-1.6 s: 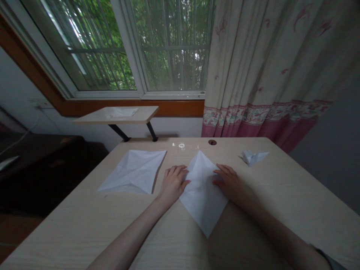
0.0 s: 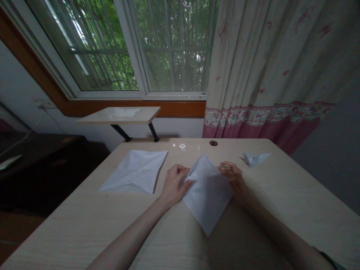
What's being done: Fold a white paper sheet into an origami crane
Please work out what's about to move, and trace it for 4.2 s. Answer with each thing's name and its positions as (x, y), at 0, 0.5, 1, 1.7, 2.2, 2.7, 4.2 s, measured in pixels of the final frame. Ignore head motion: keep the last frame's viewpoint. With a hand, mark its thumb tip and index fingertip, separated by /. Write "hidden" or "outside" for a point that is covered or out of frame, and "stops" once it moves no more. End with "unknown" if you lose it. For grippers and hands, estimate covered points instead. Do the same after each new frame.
white paper sheet: (206, 193) (206, 198) (206, 203) (206, 206) (207, 207) (206, 200) (203, 192)
left hand: (192, 180)/(192, 170) (183, 182)/(192, 173) (182, 178)/(191, 171) (194, 182)/(197, 182) (196, 192)/(200, 192) (198, 193)/(200, 184) (198, 191)/(203, 181)

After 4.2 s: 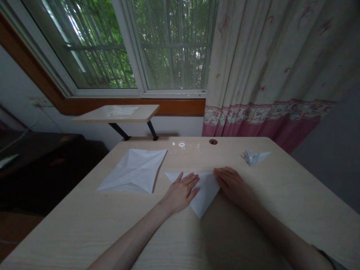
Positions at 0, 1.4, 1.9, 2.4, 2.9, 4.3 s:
left hand: (198, 190)/(202, 180) (198, 186)/(197, 177) (203, 205)/(201, 179) (203, 204)/(203, 180) (204, 205)/(203, 178) (203, 196)/(200, 176)
right hand: (218, 178)/(212, 172) (229, 171)/(223, 165) (220, 179)/(212, 173) (211, 189)/(205, 177) (209, 192)/(205, 176) (209, 193)/(207, 176)

